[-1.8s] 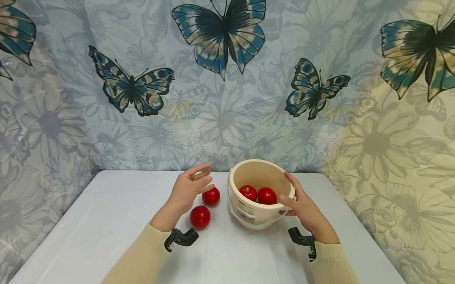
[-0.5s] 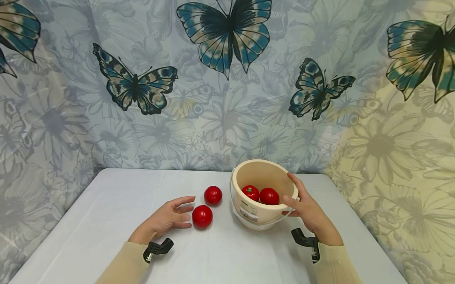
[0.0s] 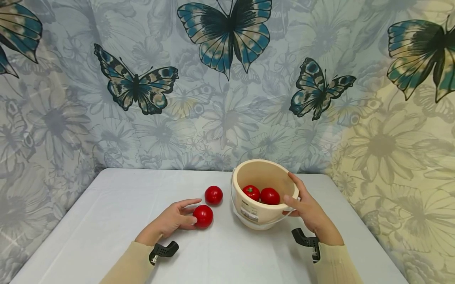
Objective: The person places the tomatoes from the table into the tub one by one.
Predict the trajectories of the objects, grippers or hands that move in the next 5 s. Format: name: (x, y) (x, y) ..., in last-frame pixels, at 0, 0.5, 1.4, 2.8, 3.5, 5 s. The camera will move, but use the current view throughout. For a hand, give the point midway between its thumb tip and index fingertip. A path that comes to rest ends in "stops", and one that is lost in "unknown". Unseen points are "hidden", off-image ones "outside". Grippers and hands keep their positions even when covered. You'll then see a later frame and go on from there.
red tomato: (203, 216) (203, 216) (203, 216) (205, 186) (251, 159) (276, 196)
left hand: (205, 211) (209, 215) (208, 214) (207, 180) (256, 154) (269, 164)

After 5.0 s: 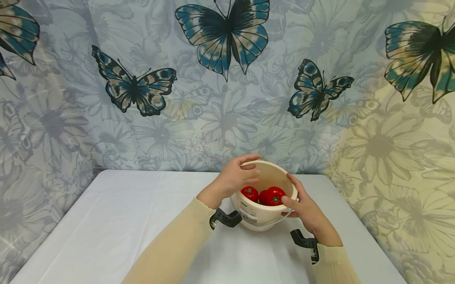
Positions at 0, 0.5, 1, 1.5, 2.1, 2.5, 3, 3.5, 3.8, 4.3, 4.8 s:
red tomato: (212, 197) (212, 197) (212, 197) (212, 197) (212, 197) (212, 197) (213, 196) (212, 197) (210, 195) (191, 179) (208, 169)
left hand: (267, 166) (240, 160) (208, 176) (196, 205) (202, 201) (212, 197) (221, 194) (219, 194) (216, 192) (194, 174) (211, 163)

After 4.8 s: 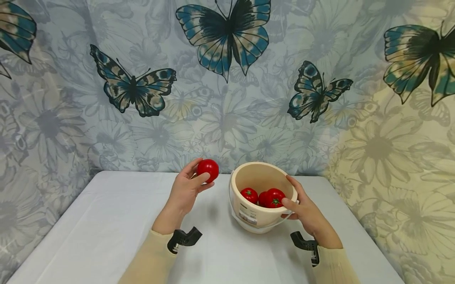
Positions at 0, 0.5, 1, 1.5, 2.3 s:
red tomato: (208, 170) (238, 167) (244, 172) (247, 175) (257, 186)
left hand: (211, 164) (246, 162) (254, 168) (257, 171) unknown

